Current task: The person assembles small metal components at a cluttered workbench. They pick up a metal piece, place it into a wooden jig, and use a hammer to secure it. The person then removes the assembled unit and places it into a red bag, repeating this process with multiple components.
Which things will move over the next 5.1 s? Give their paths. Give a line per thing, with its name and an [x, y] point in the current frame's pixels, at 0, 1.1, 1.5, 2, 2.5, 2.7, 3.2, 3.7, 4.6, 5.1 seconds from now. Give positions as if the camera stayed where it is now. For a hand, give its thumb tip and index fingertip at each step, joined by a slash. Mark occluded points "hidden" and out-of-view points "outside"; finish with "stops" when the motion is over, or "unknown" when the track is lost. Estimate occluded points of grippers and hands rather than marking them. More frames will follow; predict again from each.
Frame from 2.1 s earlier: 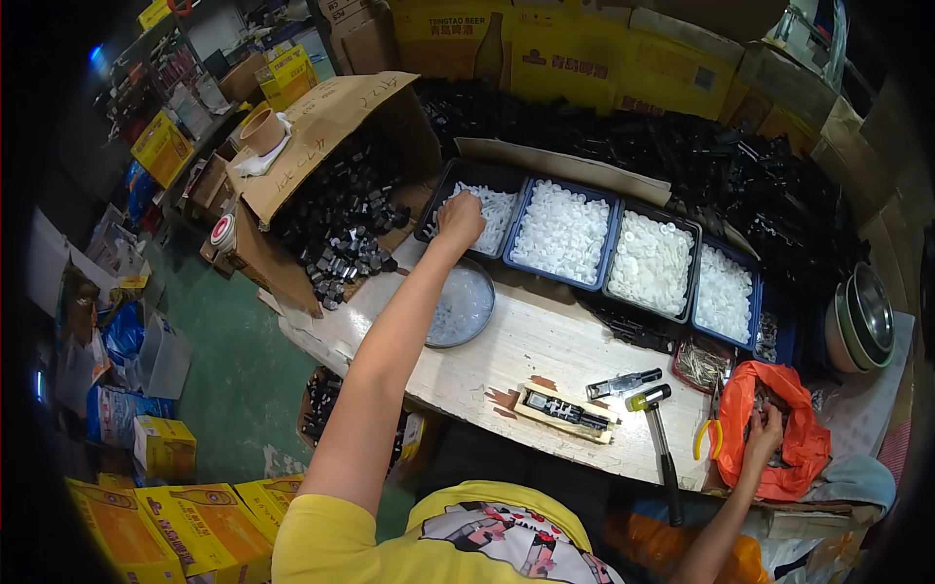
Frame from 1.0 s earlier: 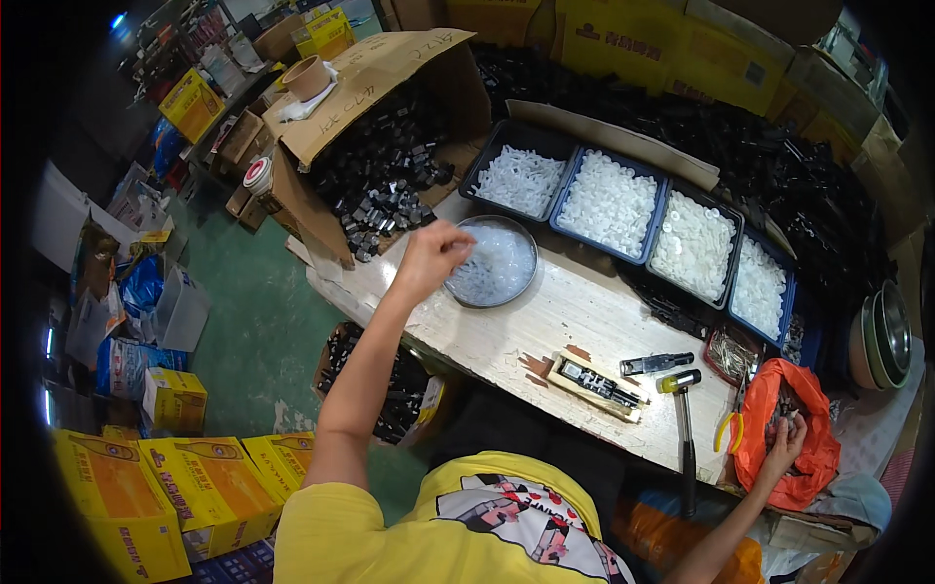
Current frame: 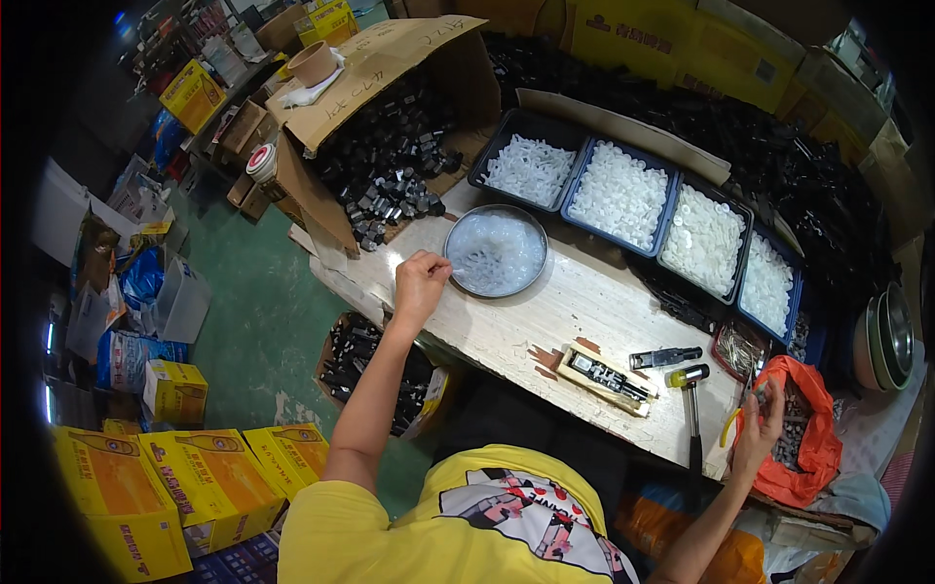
black plastic housing cover: [666, 356] [666, 356] [666, 356] [666, 356] [666, 356] [666, 356] [666, 356] [666, 356] [658, 358] [606, 368]
small translucent white plastic piece: [456, 269] [527, 302] [592, 343] [598, 352] [604, 379] hidden hidden hidden hidden hidden
small grey sleeve piece: [761, 396] [627, 368] [621, 358] [620, 363] [619, 384] [628, 388] [642, 396] [632, 390] [634, 392] hidden
left hand: [447, 266]/[445, 261] [523, 291]/[525, 289] [583, 333]/[585, 331] [589, 342]/[592, 342] [603, 365]/[605, 367] [611, 368]/[612, 368] [600, 384]/[608, 363] [599, 384]/[610, 364] [599, 384]/[604, 383] [577, 381]/[586, 343]
right hand: [753, 398]/[768, 377] [634, 381]/[640, 364] [626, 373]/[631, 363] [623, 379]/[632, 369] [626, 398]/[630, 388] [641, 398]/[640, 393] [656, 401]/[654, 399] [642, 394]/[641, 394] [661, 368]/[663, 350] [613, 388]/[619, 363]

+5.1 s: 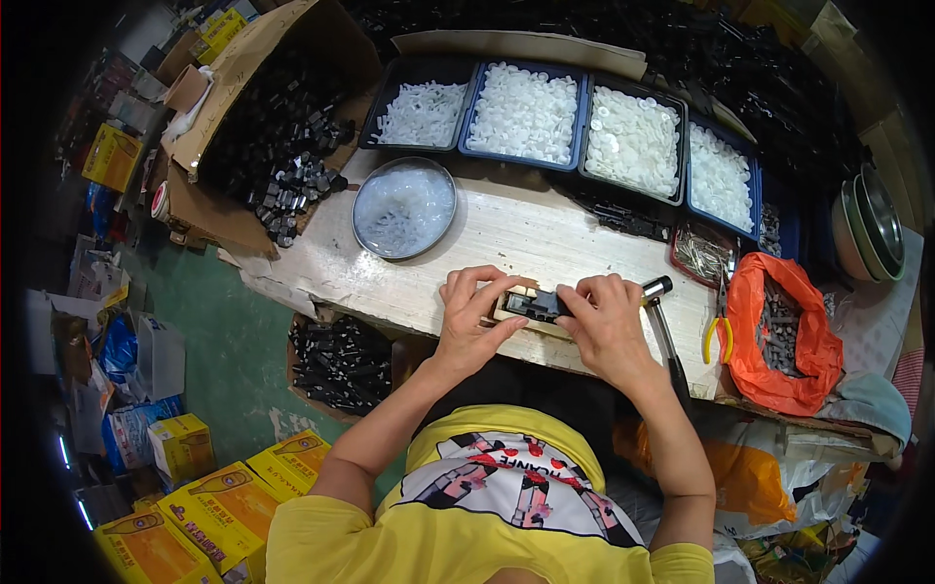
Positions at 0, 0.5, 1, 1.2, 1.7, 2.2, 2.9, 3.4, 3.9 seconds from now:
yellow-faced mallet with black grip: [666, 333] [666, 333] [665, 331] [663, 329] [607, 336] [614, 334] [580, 286] [614, 295] [661, 328]
black gearbox housing with gears: [544, 311] [544, 311] [544, 311] [544, 311] [544, 311] [544, 311] [544, 311] [544, 311] [563, 280]
black plastic housing cover: [546, 305] [533, 307] [564, 315] [564, 315] [564, 315] [564, 315] [564, 315] [564, 315] [536, 279]
left hand: [522, 324]/[519, 282] [512, 321]/[514, 289] [517, 322]/[560, 315] [511, 320]/[561, 317] [521, 321]/[563, 319] [512, 314]/[557, 295] [513, 317]/[505, 262] [529, 332]/[529, 280] [527, 264]/[531, 230]
right hand: [565, 324]/[563, 295] [547, 325]/[544, 297] [661, 326]/[673, 305] [660, 336]/[665, 319] [613, 355]/[614, 333] [617, 344]/[625, 340] [581, 294]/[595, 296] [612, 302]/[621, 296] [704, 329]/[718, 325]

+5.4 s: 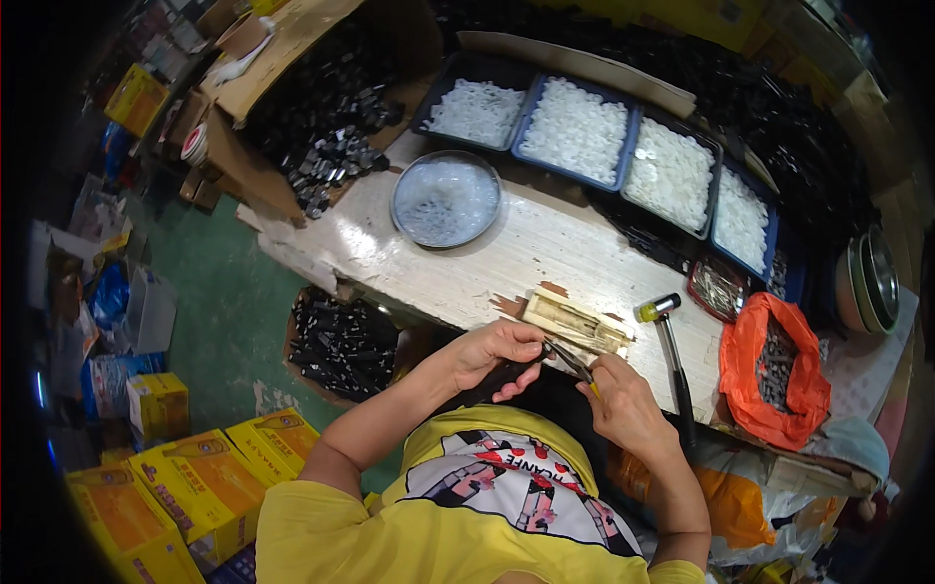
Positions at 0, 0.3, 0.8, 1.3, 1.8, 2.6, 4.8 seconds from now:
yellow-handled pliers: [580, 369] [551, 381] [709, 350] [733, 349] [725, 335] stops
black gearbox housing with gears: [529, 358] [498, 381] [327, 326] [321, 317] hidden hidden hidden
black plastic housing cover: [532, 356] [501, 379] [327, 325] [321, 316] hidden hidden hidden
left hand: [537, 348]/[553, 352] [518, 368]/[531, 374] [357, 347]/[355, 331] [354, 342]/[342, 326] [334, 320]/[323, 310] [335, 202]/[330, 180] [352, 238]/[340, 220]
right hand: [582, 389]/[593, 382] [572, 396]/[585, 380] [704, 349]/[711, 350] [730, 347]/[738, 348] [702, 345]/[718, 345] [644, 263]/[646, 244] [657, 257]/[661, 254]

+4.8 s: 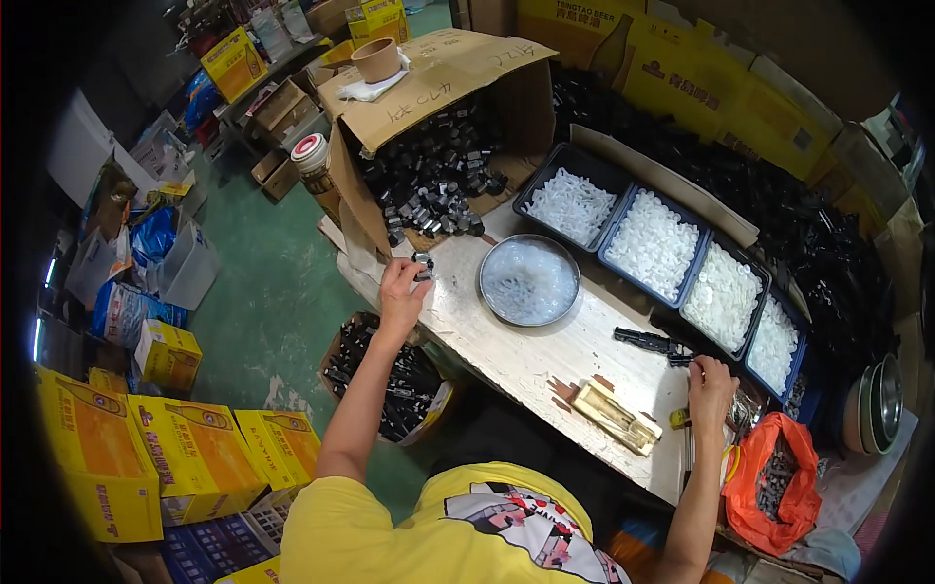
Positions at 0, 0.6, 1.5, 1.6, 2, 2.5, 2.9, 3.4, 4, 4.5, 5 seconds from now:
small shiny metal cap: [422, 274] [435, 286] [454, 304] [449, 306] [455, 303] [454, 299] [453, 297] [454, 290] [458, 295] [466, 293] [466, 293]
bunch of long black plastic housings: hidden hidden hidden hidden [661, 135] [695, 100] [736, 145] [710, 219] [680, 342] [784, 379] [756, 370]
left hand: [429, 286]/[423, 266] [453, 310]/[455, 298] [455, 318]/[450, 303] [453, 321]/[447, 304] [458, 319]/[450, 303] [457, 312]/[449, 298] [456, 308]/[449, 295] [455, 299]/[448, 288] [477, 307]/[470, 288] [673, 375]/[681, 346] [657, 369]/[663, 356]
right hand: [694, 367]/[697, 365] [678, 352]/[679, 352] [633, 152]/[664, 142] [625, 157]/[653, 145] [645, 153]/[662, 144] [704, 102]/[716, 95] [736, 175]/[751, 143] [707, 253]/[723, 218] [671, 384]/[697, 352] [754, 408]/[798, 393] [732, 403]/[771, 384]

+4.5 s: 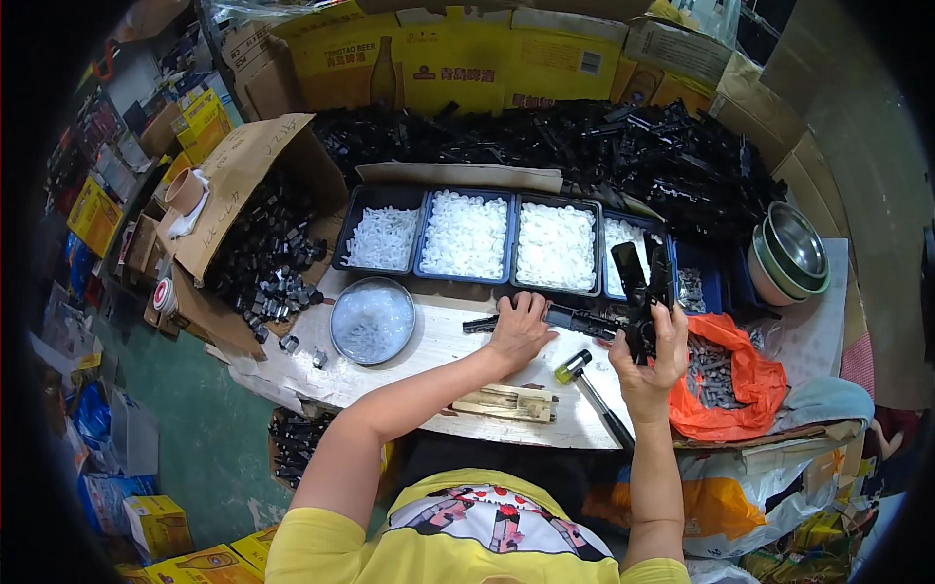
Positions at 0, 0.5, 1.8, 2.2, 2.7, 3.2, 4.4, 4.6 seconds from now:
small shiny metal cap: [320, 359] [320, 359] [320, 359] [320, 359] [320, 359] [320, 359] [345, 370] [419, 383]
bunch of long black plastic housings: [643, 292] [612, 297] [521, 230] stops
long black plastic housing base: hidden hidden [573, 330] [573, 330] [575, 330] [478, 320] [472, 395] [471, 395]
left hand: [549, 337]/[544, 308] [532, 339]/[531, 325] [425, 315]/[424, 311] [524, 367]/[525, 355] [497, 355]/[506, 349] [461, 352]/[458, 341] [356, 379]/[348, 364] [425, 393]/[424, 377]
right hand: [622, 334]/[654, 300] [600, 339]/[626, 304] [573, 328]/[572, 316] [568, 366]/[572, 353] [592, 349]/[582, 337] [529, 347]/[533, 330] [490, 409]/[483, 378] [484, 419]/[479, 385]

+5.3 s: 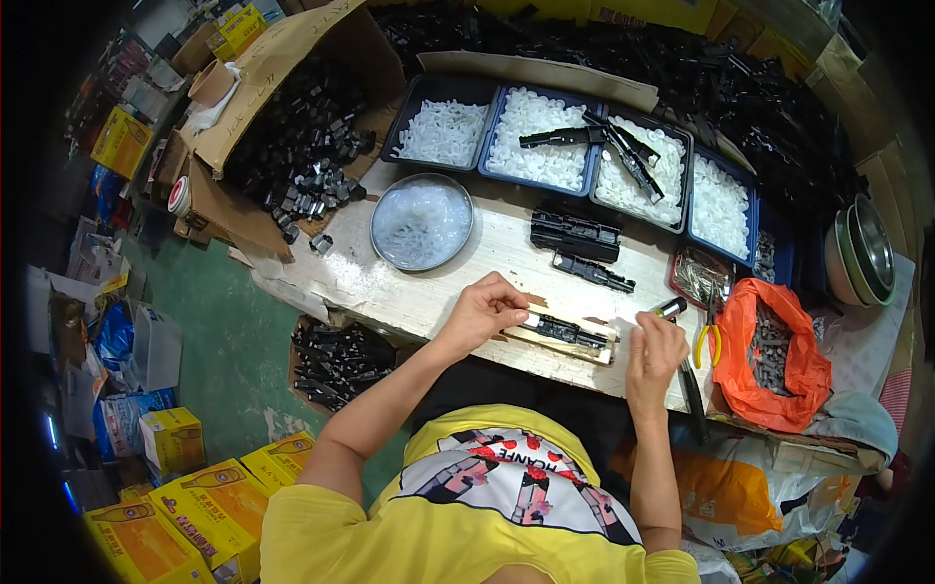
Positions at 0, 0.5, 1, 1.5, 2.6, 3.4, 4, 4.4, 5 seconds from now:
small white plastic gear: hidden hidden hidden [550, 215] [560, 329] [557, 321] [539, 313] hidden hidden
thin metal pin: hidden hidden hidden hidden [573, 309] [563, 320] [545, 313] hidden hidden
left hand: [526, 320]/[529, 309] [533, 299]/[529, 291] [542, 172]/[536, 165] [546, 220]/[552, 211] [556, 339]/[562, 304] [552, 328]/[558, 311] [536, 317]/[542, 300] [540, 326]/[540, 310] [608, 183]/[610, 179]
right hand: [635, 333]/[642, 317] [672, 345]/[679, 329] [692, 319]/[696, 312] [682, 276]/[681, 265] [575, 319]/[576, 310] [567, 326]/[570, 317] [556, 326]/[556, 320] [592, 313]/[592, 308] [687, 278]/[692, 272]

